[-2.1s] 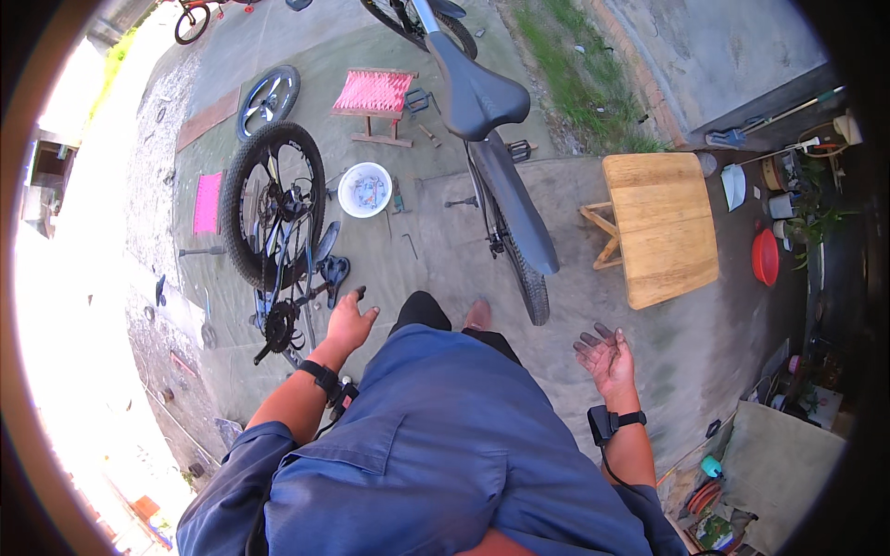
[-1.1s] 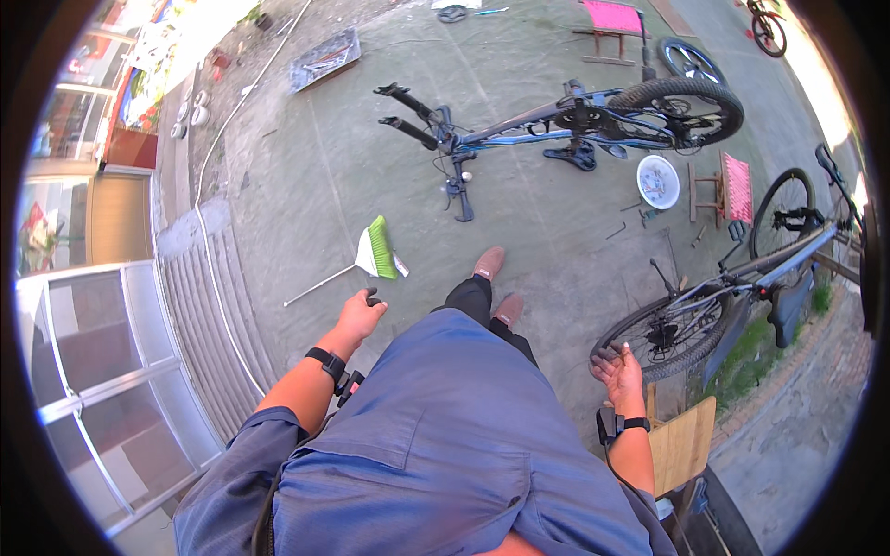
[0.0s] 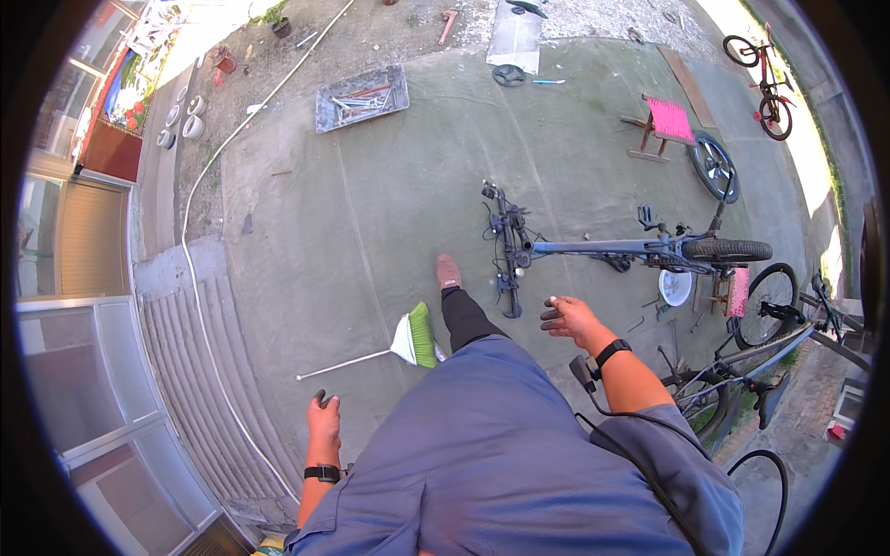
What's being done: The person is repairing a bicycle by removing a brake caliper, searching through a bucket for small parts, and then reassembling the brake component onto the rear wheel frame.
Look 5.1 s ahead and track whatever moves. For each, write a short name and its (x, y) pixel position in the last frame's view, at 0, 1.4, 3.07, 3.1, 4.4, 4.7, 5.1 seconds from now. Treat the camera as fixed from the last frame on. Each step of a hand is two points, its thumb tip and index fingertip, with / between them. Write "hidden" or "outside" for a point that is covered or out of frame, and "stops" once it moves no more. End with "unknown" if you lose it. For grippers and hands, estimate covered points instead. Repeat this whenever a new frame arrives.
black disc brake caliper: hidden hidden (731, 197) (731, 197) (721, 180) (719, 181) (725, 193)
left hand: (336, 399)/(325, 391) outside (746, 149)/(745, 155) (746, 154)/(744, 160) (715, 181)/(715, 191) (725, 189)/(725, 199) (709, 190)/(705, 202)
right hand: (553, 298)/(547, 305) (612, 8)/(605, 15) (704, 155)/(696, 152) (703, 152)/(694, 149) (706, 195)/(701, 200) (708, 198)/(699, 204) (706, 208)/(702, 211)

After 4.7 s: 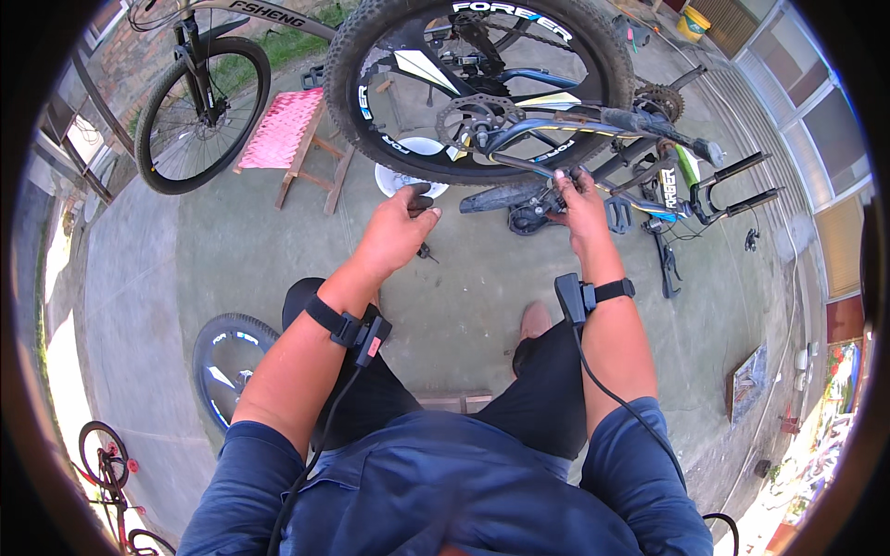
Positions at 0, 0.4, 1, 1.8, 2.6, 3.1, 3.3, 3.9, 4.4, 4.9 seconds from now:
black disc brake caliper: (551, 199) (532, 162) (535, 145) (530, 134) (529, 136) (532, 130) stops
left hand: (435, 211)/(424, 190) (511, 205)/(503, 188) (512, 184)/(513, 183) (504, 170)/(505, 172) (509, 185)/(501, 179) (500, 187)/(491, 180) (499, 187)/(490, 180) (499, 186)/(491, 182) (500, 186)/(494, 183) (500, 180)/(499, 176)
right hand: (560, 171)/(562, 172) (540, 158)/(541, 159) (555, 166)/(542, 158) (555, 153)/(544, 149) (551, 162)/(546, 160) (552, 159)/(548, 155) (553, 160)/(548, 156) (550, 156)/(545, 156) (550, 160)/(546, 156) (549, 150)/(543, 155)

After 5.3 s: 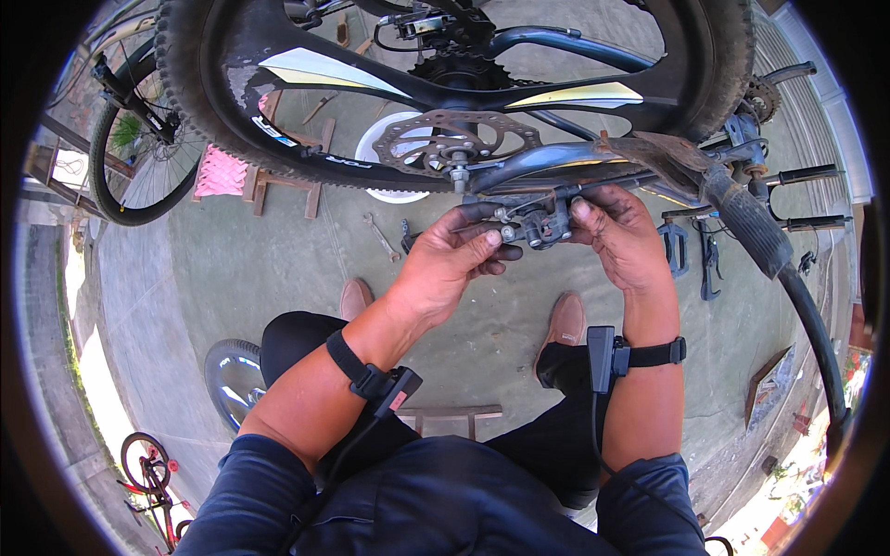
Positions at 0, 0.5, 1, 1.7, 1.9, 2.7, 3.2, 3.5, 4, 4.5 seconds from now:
black disc brake caliper: (538, 224) (539, 220) (537, 220) (543, 217) (545, 211) (547, 239) (544, 228) (546, 229) (539, 207) (534, 200)
left hand: (496, 235)/(498, 213) (489, 240)/(484, 213) (464, 283)/(460, 255) (460, 273)/(453, 244) (472, 264)/(465, 238) (518, 250)/(525, 236) (520, 253)/(514, 221) (523, 261)/(514, 230) (510, 238)/(502, 209) (504, 222)/(505, 212)
right hand: (578, 203)/(567, 191) (577, 201)/(568, 190) (574, 203)/(565, 187) (570, 224)/(568, 172) (570, 219)/(568, 168) (579, 245)/(566, 186) (588, 241)/(574, 196) (575, 227)/(565, 197) (568, 210)/(563, 181) (564, 200)/(569, 176)

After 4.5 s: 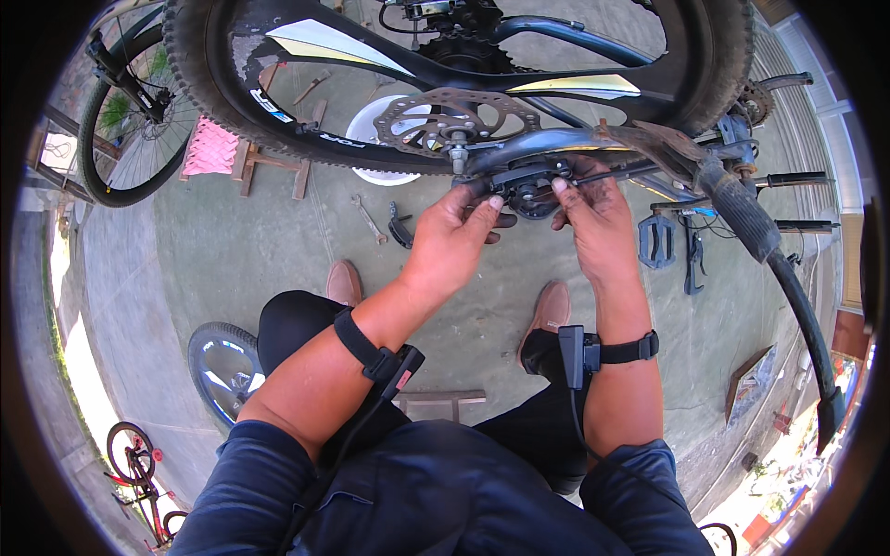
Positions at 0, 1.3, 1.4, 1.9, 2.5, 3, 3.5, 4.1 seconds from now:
black disc brake caliper: (528, 181) (536, 171) (536, 169) (548, 159) (570, 172) (581, 163) (568, 165) (542, 178)
left hand: (498, 202)/(499, 192) (475, 196)/(460, 196) (449, 180)/(435, 174) (425, 99)/(426, 78) (416, 109)/(415, 100) (419, 132)/(417, 116) (417, 130)/(418, 110) (413, 120)/(412, 103)
right hand: (559, 181)/(563, 159) (562, 173)/(569, 155) (560, 175)/(566, 154) (567, 163)/(577, 131) (577, 170)/(595, 139) (581, 189)/(585, 170) (566, 188)/(572, 163) (556, 171)/(568, 141)

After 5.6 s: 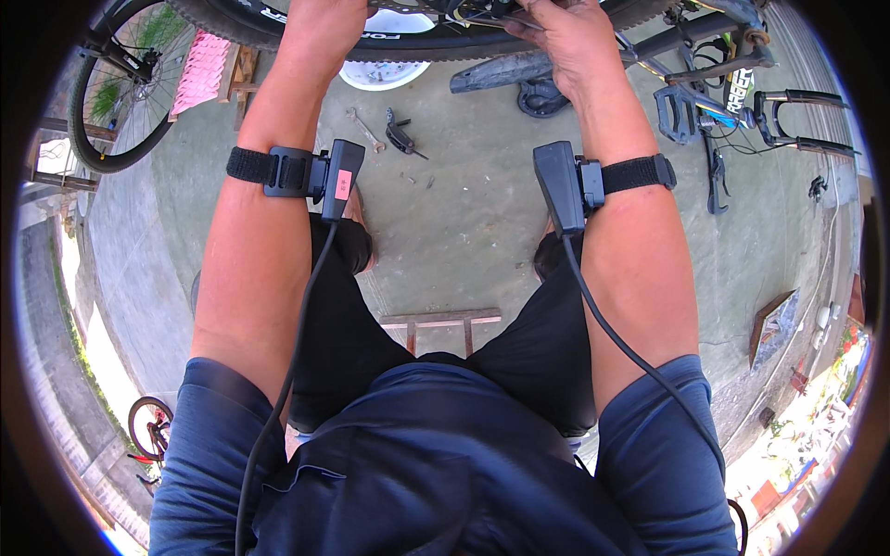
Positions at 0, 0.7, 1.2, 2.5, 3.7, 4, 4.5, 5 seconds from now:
black disc brake caliper: (487, 10) (490, 9) (491, 8) (490, 4) (499, 27) (499, 27) hidden hidden
left hand: outside outside outside outside (183, 223)/(195, 220) (288, 351)/(299, 354) (266, 233)/(276, 236) (353, 106)/(360, 106)
right hand: outside outside outside outside (604, 28)/(572, 33) (577, 82)/(559, 83) (530, 126)/(528, 124) (497, 150)/(505, 155)

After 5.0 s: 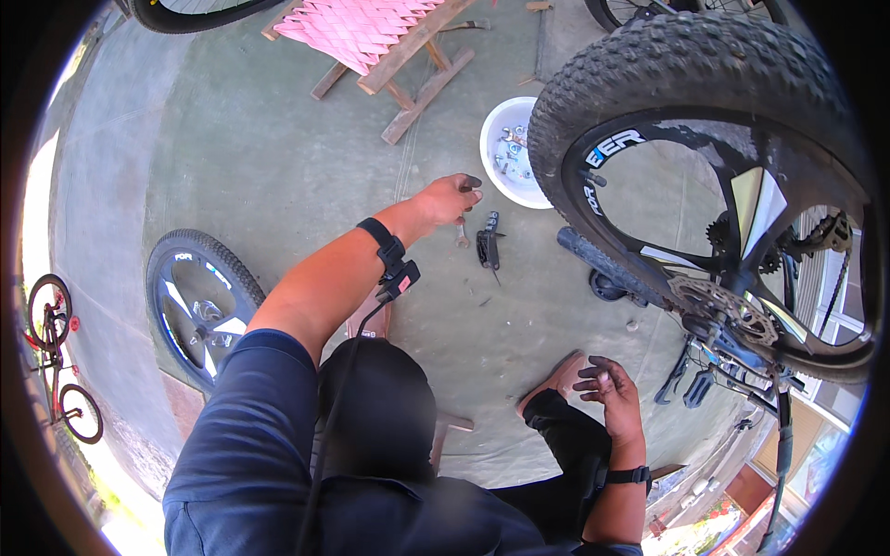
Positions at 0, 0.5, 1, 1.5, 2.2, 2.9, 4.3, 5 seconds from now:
white plastic basin of small parts: (531, 153) (533, 151) (486, 161) (390, 220) stops
small metal bolt: hidden hidden hidden hidden hidden hidden (287, 201) (549, 450)
left hand: (480, 194)/(478, 189) (503, 185)/(502, 184) (443, 185)/(449, 184) (343, 259)/(348, 257) (358, 231)/(361, 225) (362, 221)/(361, 215) (280, 188)/(288, 199) (550, 452)/(546, 449)
right hand: (604, 372)/(594, 360) (603, 367)/(593, 358) (592, 367)/(584, 356) (581, 368)/(574, 354) (580, 358)/(573, 346) (581, 355)/(574, 344) (570, 390)/(564, 350) (554, 454)/(558, 424)

